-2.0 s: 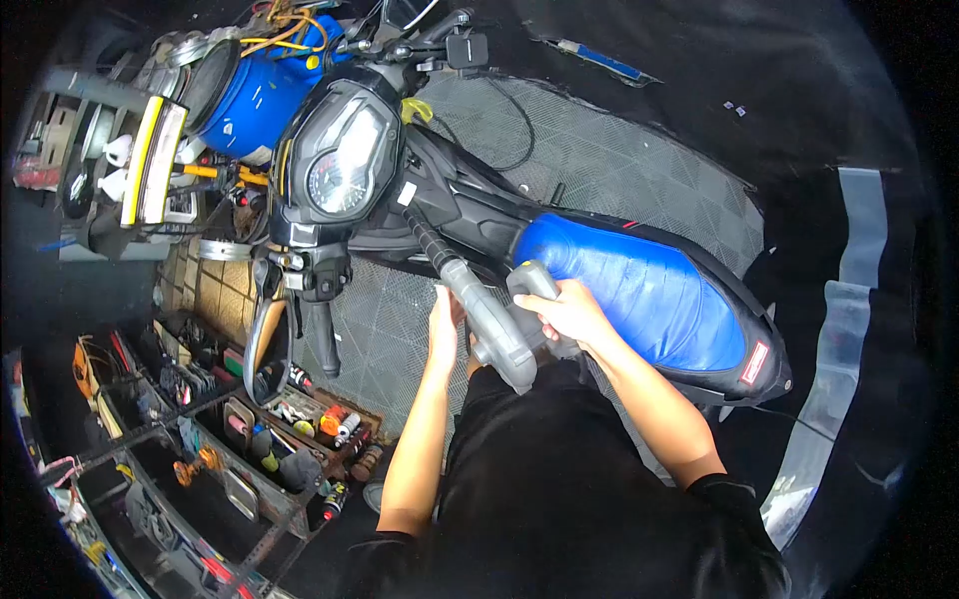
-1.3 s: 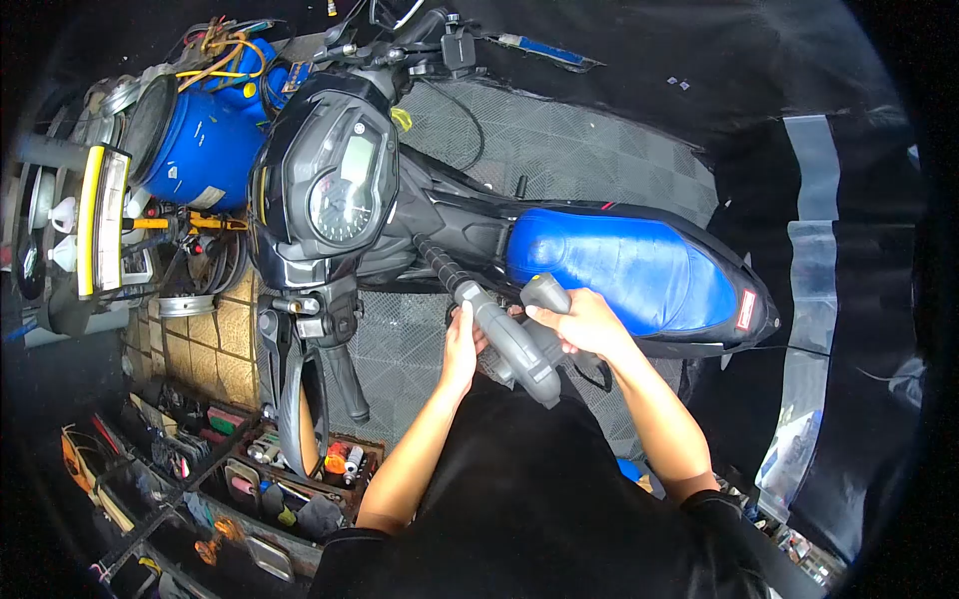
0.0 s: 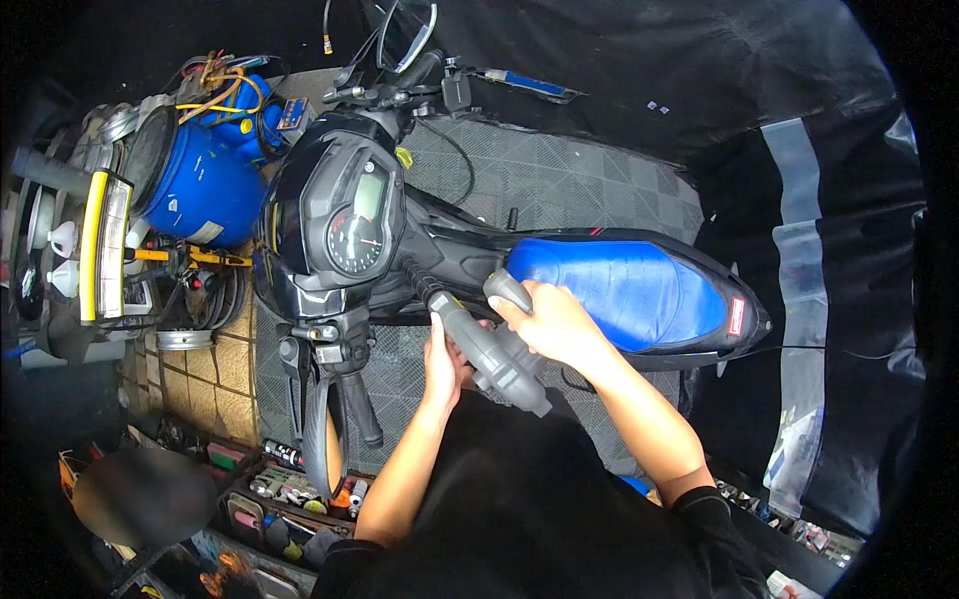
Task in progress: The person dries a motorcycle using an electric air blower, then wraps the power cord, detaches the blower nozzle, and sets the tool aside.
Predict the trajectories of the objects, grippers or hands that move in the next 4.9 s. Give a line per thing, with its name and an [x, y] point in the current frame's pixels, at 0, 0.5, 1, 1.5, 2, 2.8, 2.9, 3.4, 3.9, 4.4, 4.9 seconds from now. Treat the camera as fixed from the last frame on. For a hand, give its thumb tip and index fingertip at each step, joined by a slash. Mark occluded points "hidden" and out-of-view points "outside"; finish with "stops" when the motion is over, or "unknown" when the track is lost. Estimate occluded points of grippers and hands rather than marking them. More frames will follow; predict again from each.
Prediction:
grey electric air blower with cord: [494, 353] [511, 351] [535, 354] [525, 358] [564, 369] [611, 355] [599, 345] [598, 429] [583, 438] [598, 460] [587, 454]
left hand: [432, 314]/[467, 316] [454, 309]/[484, 316] [494, 309]/[525, 320] [482, 307]/[515, 315] [532, 357]/[528, 342] [536, 398]/[555, 333] [529, 396]/[546, 325] [524, 514]/[523, 418] [530, 520]/[501, 418] [529, 548]/[497, 441] [525, 543]/[488, 437]
right hand: [493, 304]/[518, 314] [516, 286]/[540, 295] [540, 293]/[563, 312] [521, 293]/[546, 315] [620, 335]/[627, 350] [707, 296]/[701, 320] [699, 283]/[695, 312] [691, 364]/[696, 355] [674, 396]/[697, 377] [700, 405]/[706, 378] [689, 399]/[702, 379]

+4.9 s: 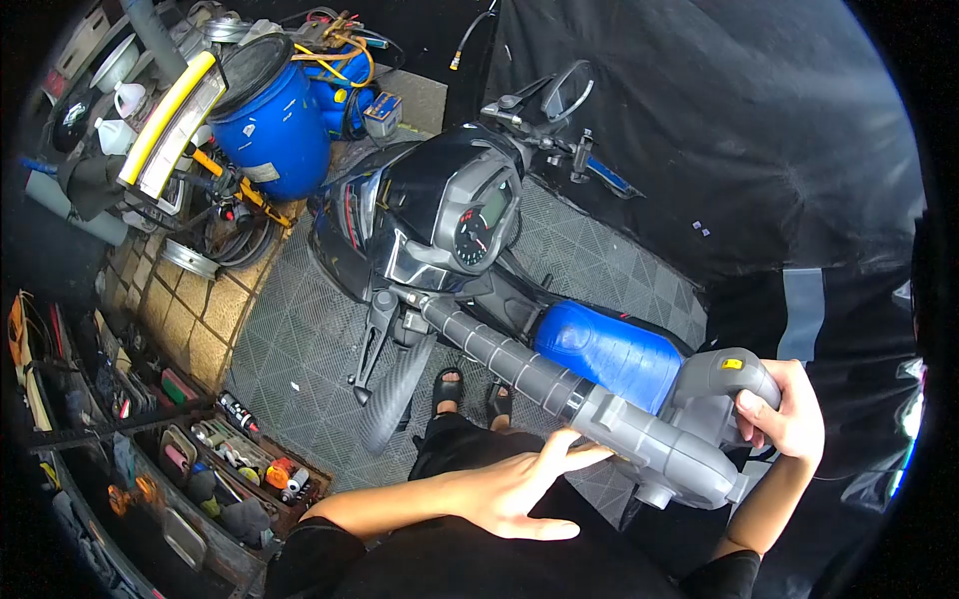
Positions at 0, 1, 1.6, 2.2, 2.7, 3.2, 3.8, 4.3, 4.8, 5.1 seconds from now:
grey electric air blower with cord: [656, 437] [654, 433] [657, 443] [664, 503] [678, 594] outside hidden hidden hidden [822, 564]
left hand: [570, 527]/[586, 414] [564, 532]/[584, 419] [567, 536]/[591, 423] [594, 515]/[620, 468] [627, 562]/[628, 554] [801, 558]/[798, 551] unknown
right hand: [734, 397]/[733, 399] [732, 389]/[735, 399] [735, 400]/[736, 402] [692, 502]/[698, 489] [690, 593]/[688, 582] outside unknown

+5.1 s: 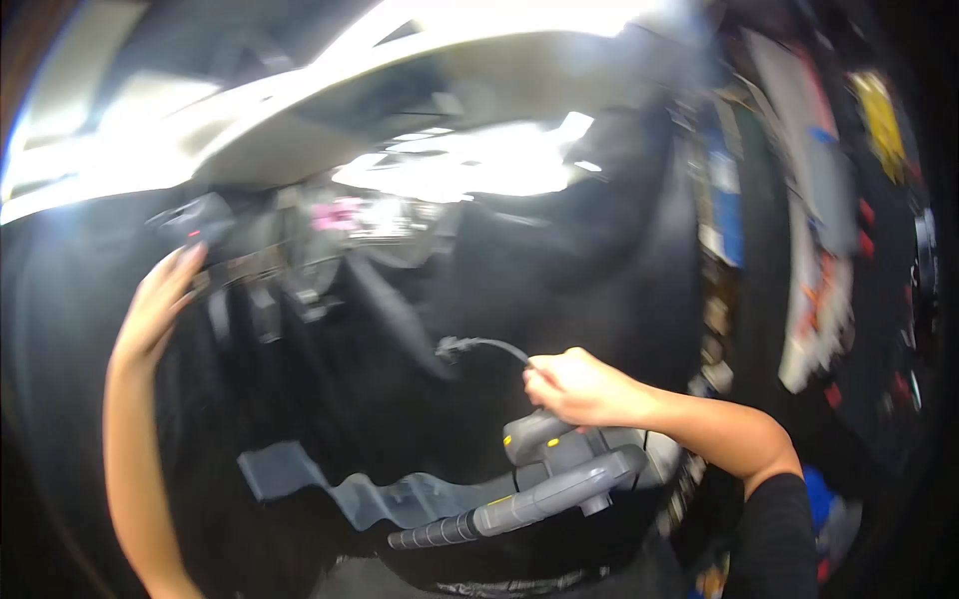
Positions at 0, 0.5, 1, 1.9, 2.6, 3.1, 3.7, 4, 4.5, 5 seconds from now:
left hand: [189, 254]/[195, 244] outside unknown

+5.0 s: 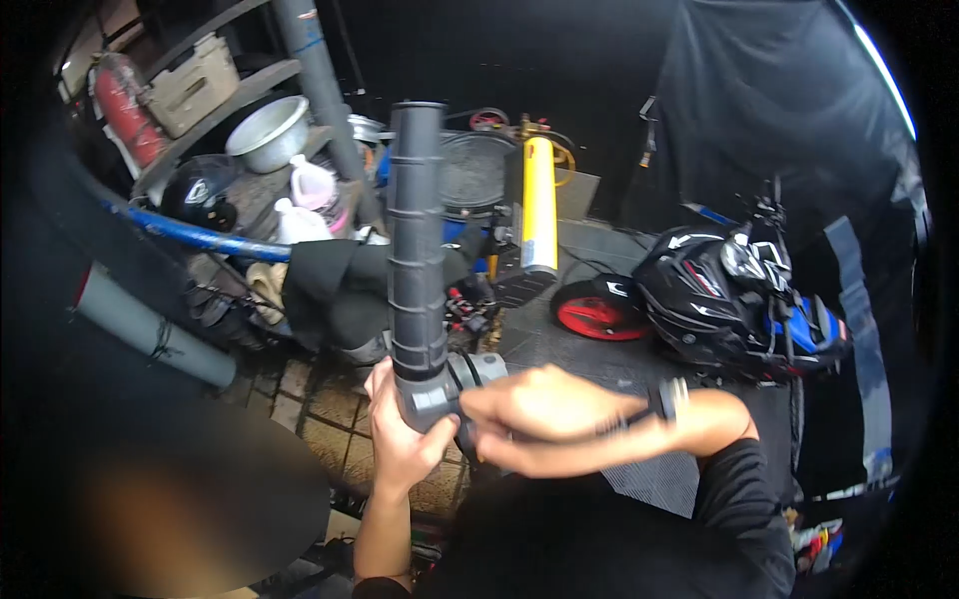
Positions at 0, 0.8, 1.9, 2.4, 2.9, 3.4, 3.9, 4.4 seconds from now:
grey electric air blower with cord: [442, 389] [715, 419] [779, 439] [789, 392] [826, 367] [796, 414] [764, 415] [773, 381]
left hand: [448, 417]/[428, 378] [748, 416]/[754, 363] [795, 452]/[802, 436] [786, 380]/[775, 373] [839, 361]/[822, 328] [832, 411]/[824, 384] [750, 406]/[748, 379] [743, 331]/[732, 333]
right hand: [473, 435]/[504, 426] [705, 450]/[715, 453] [807, 383]/[807, 396] [800, 419]/[794, 426] [786, 461]/[778, 478] [793, 408]/[796, 415] [790, 415]/[793, 412] [801, 438]/[799, 435]

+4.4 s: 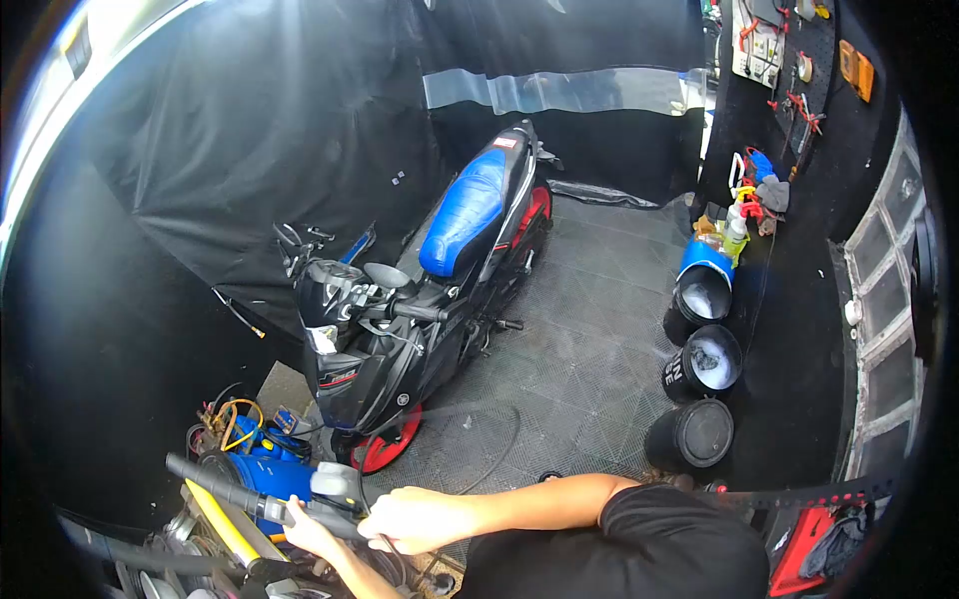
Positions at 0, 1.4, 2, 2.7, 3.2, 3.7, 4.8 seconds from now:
grey electric air blower with cord: [330, 509] [312, 587] outside outside outside outside outside
left hand: [290, 496]/[296, 500] [300, 563]/[308, 568] outside outside outside outside unknown
right hand: [381, 542]/[383, 535] [269, 531]/[277, 518] outside [329, 564]/[334, 557] outside outside outside

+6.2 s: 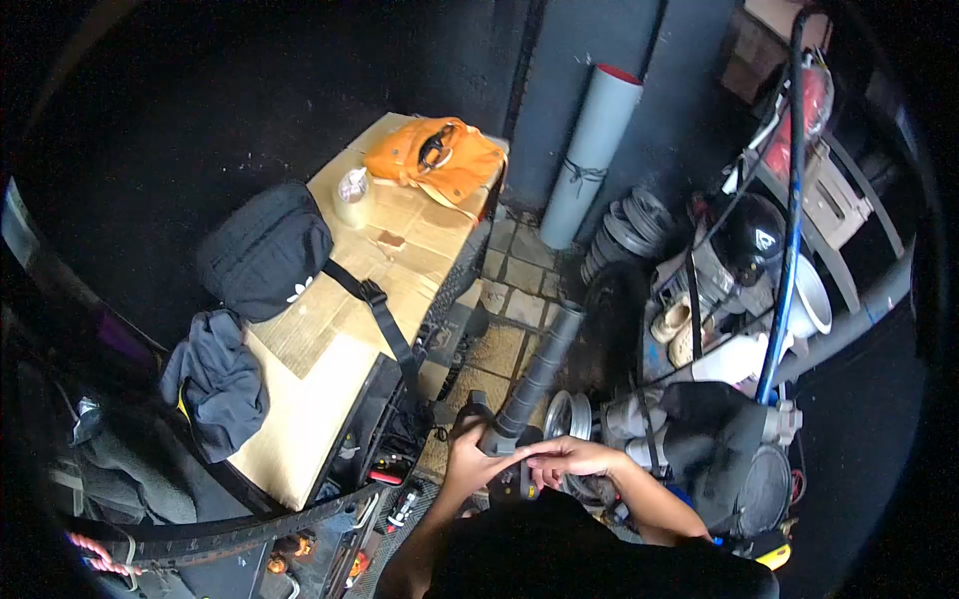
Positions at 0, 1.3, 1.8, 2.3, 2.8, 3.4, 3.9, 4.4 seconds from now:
grey electric air blower with cord: [499, 457] hidden hidden hidden hidden hidden [400, 359] [393, 378]
left hand: [525, 451]/[503, 434] [410, 358]/[384, 359] [376, 404]/[362, 404] [365, 377]/[351, 380] [377, 365]/[361, 365] [403, 375]/[383, 369] [400, 387]/[378, 378] [452, 427]/[427, 410]
right hand: [532, 464]/[512, 461] [386, 346]/[381, 368] [382, 354]/[372, 367] [380, 354]/[377, 357] [378, 356]/[377, 349] [399, 370]/[392, 354] [414, 380]/[404, 349] [425, 370]/[422, 366]

